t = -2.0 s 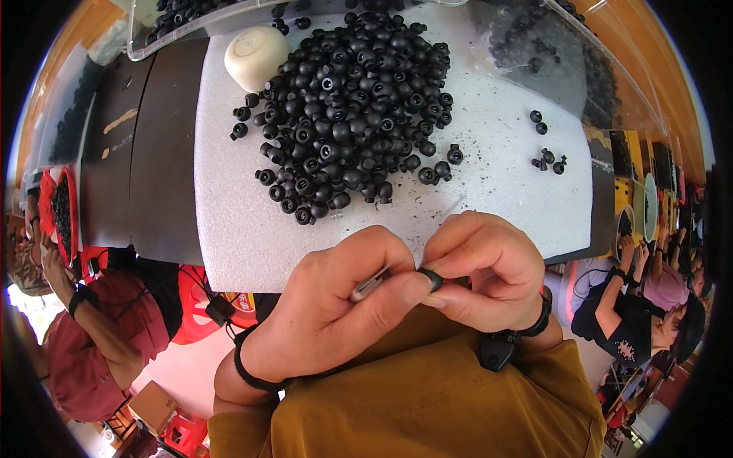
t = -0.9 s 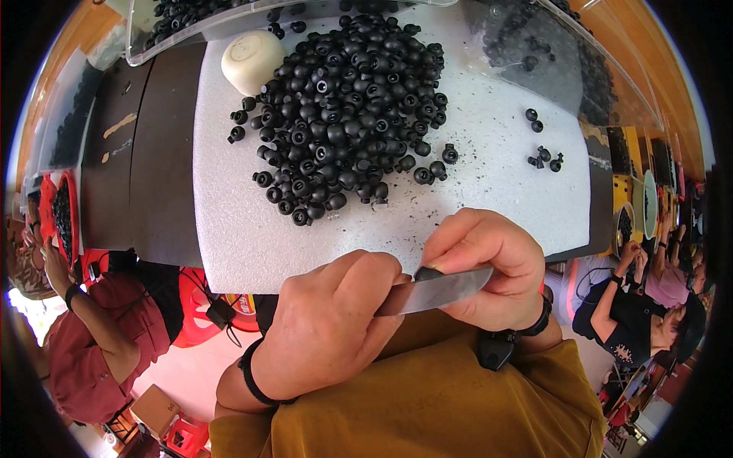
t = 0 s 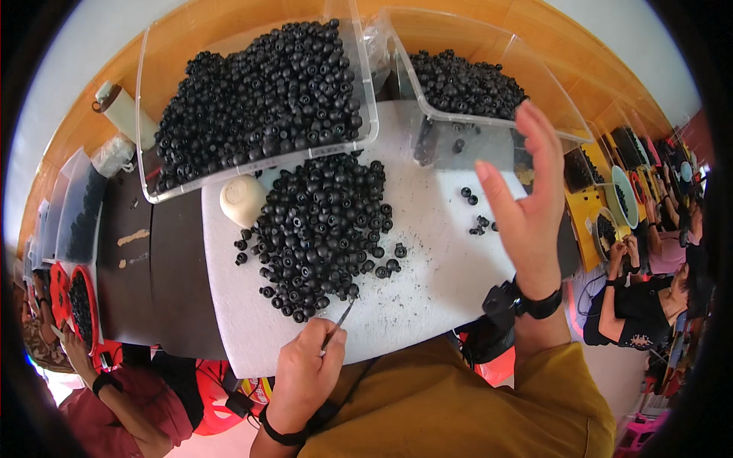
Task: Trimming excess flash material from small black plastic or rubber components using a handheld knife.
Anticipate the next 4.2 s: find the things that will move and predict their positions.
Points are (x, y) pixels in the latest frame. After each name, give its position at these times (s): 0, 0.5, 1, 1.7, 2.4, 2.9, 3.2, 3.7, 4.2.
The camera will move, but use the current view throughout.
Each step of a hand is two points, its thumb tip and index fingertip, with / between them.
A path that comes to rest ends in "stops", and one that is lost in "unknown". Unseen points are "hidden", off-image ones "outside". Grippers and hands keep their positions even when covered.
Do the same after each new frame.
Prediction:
small steel knife: (336, 327) (339, 329) (348, 335) (394, 342) (379, 323) (364, 325) (358, 318) (327, 310) (331, 308)
round black plastic knob: (400, 251) (397, 249) (392, 296) (383, 327) (408, 377) (395, 338) (391, 339) (535, 101) hidden
left hand: (337, 335)/(333, 337) (342, 336)/(334, 336) (349, 346)/(344, 339) (365, 345)/(368, 336) (359, 336)/(359, 329) (374, 346)/(373, 349) (372, 339)/(376, 347) (349, 324)/(354, 332) (352, 324)/(355, 332)
right hand: (487, 169)/(519, 120) (404, 273)/(400, 258) (401, 309)/(392, 288) (401, 342)/(392, 318) (415, 393)/(408, 370) (399, 356)/(397, 330) (393, 355)/(391, 331) (520, 122)/(527, 101) (398, 273)/(394, 259)

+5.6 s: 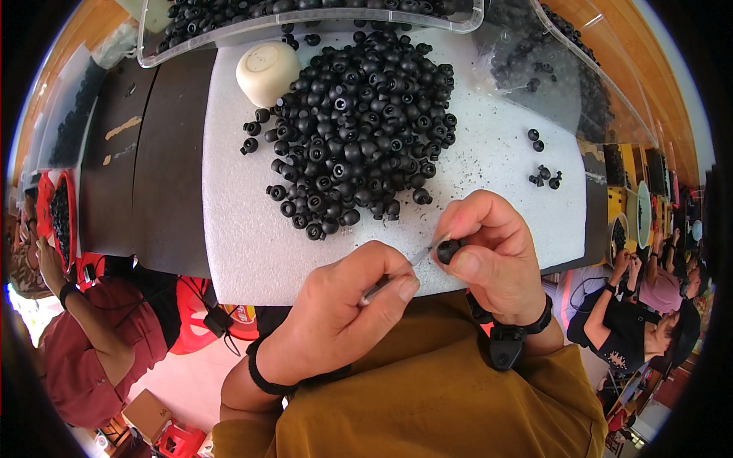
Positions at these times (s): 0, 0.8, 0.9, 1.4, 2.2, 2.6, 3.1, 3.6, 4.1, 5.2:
small steel knife: (403, 268) (427, 291) (427, 290) (417, 258) (401, 257) (347, 243) (345, 233) (354, 242) (417, 281) (380, 268)
round black plastic knob: (448, 251) (447, 271) (446, 271) (450, 373) (456, 298) (632, 55) hidden hidden hidden hidden
round black plastic knob: (421, 197) (421, 197) (421, 197) (421, 197) (421, 197) (421, 197) (421, 197) (415, 221) (422, 263) (453, 292)
left hand: (406, 286)/(403, 281) (418, 294)/(414, 277) (420, 293)/(414, 277) (403, 275)/(397, 261) (428, 293)/(426, 298) (380, 270)/(383, 279) (376, 260)/(378, 268) (381, 265)/(379, 269) (403, 290)/(399, 273) (396, 269)/(396, 265)
right hand: (455, 263)/(454, 232) (450, 304)/(453, 258) (448, 307)/(452, 261) (448, 363)/(455, 344) (455, 314)/(466, 282) (624, 82)/(632, 64) (453, 205)/(458, 173) (419, 239)/(419, 218) (432, 286)/(438, 250) (452, 315)/(472, 281)

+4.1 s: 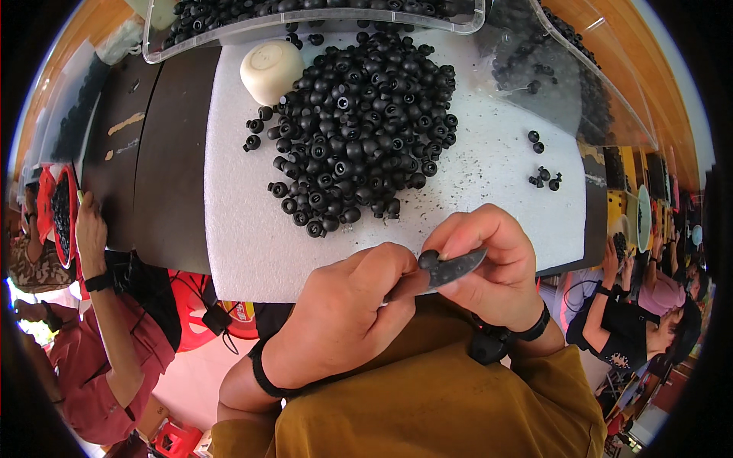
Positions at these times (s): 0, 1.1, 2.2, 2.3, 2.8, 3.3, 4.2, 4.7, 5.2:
small steel knife: (421, 279) (386, 266) (331, 227) (326, 233) hidden hidden hidden hidden (272, 243)
round black plastic knob: (429, 260) (460, 289) (633, 70) hidden hidden hidden hidden hidden hidden
round black plastic knob: (393, 207) (393, 207) (393, 207) (393, 207) (393, 207) (396, 208) (431, 246) (441, 255) (447, 267)
left hand: (408, 288)/(404, 271) (401, 267)/(401, 263) (365, 243)/(368, 255) (359, 248)/(363, 256) (101, 348)/(109, 338) (108, 345)/(112, 330) (92, 367)/(90, 345) (95, 347)/(93, 314) (299, 288)/(297, 257)
right hand: (437, 284)/(444, 248) (457, 313)/(478, 279) (634, 85)/(637, 67) (618, 75)/(632, 54) (469, 205)/(469, 183) (400, 219)/(407, 203) (443, 260)/(435, 231) (453, 271)/(435, 239) (456, 285)/(444, 255)

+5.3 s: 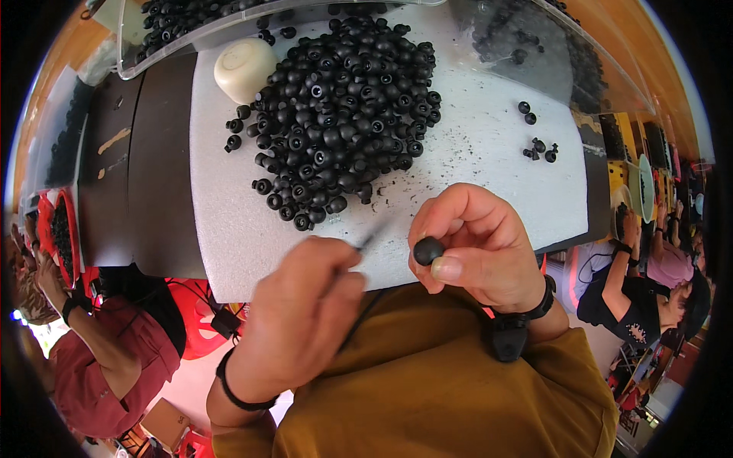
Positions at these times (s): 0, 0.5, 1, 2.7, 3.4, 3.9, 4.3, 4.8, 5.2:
small steel knife: (349, 259) (411, 275) (416, 282) (341, 222) (313, 227) (324, 219) (348, 219) (354, 252) (396, 290)
round black plastic knob: (428, 251) (423, 247) (425, 254) (582, 137) hidden hidden hidden hidden hidden
round black plastic knob: (403, 163) (403, 163) (403, 163) (403, 163) (401, 165) (393, 213) (387, 244) (404, 233) (413, 244)
left hand: (349, 279)/(348, 255) (384, 287)/(388, 255) (387, 290)/(390, 261) (373, 245)/(377, 262) (344, 250)/(351, 260) (353, 243)/(357, 254) (377, 248)/(376, 250) (378, 260)/(371, 251) (385, 276)/(378, 263)
right hand: (439, 268)/(426, 239) (435, 267)/(420, 233) (430, 282)/(426, 239) (569, 166)/(584, 127) (412, 177)/(415, 160) (404, 229)/(411, 206) (398, 261)/(393, 231) (416, 266)/(409, 223) (422, 286)/(427, 229)

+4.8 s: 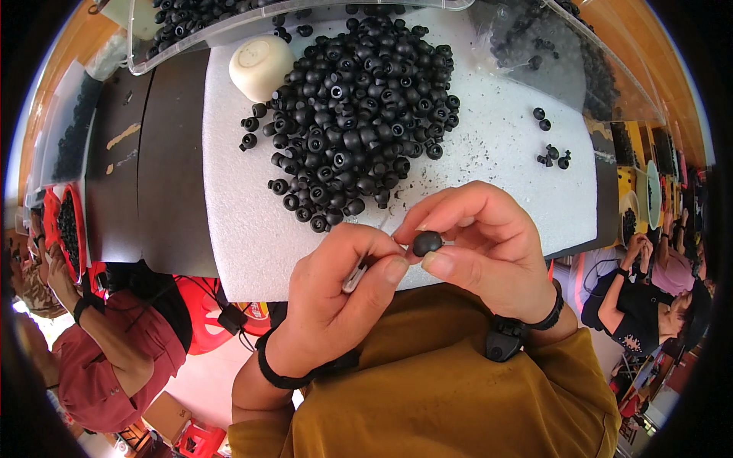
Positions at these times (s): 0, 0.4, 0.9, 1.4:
small steel knife: (372, 256) (412, 295) (425, 290) (392, 246)
round black plastic knob: (427, 243) (437, 254) (441, 266) (501, 233)
left hand: (396, 265)/(389, 256) (401, 281)/(396, 268) (408, 279)/(400, 265) (385, 258)/(372, 249)
right hand: (434, 272)/(429, 231) (440, 293)/(446, 237) (450, 310)/(454, 253) (500, 259)/(511, 208)

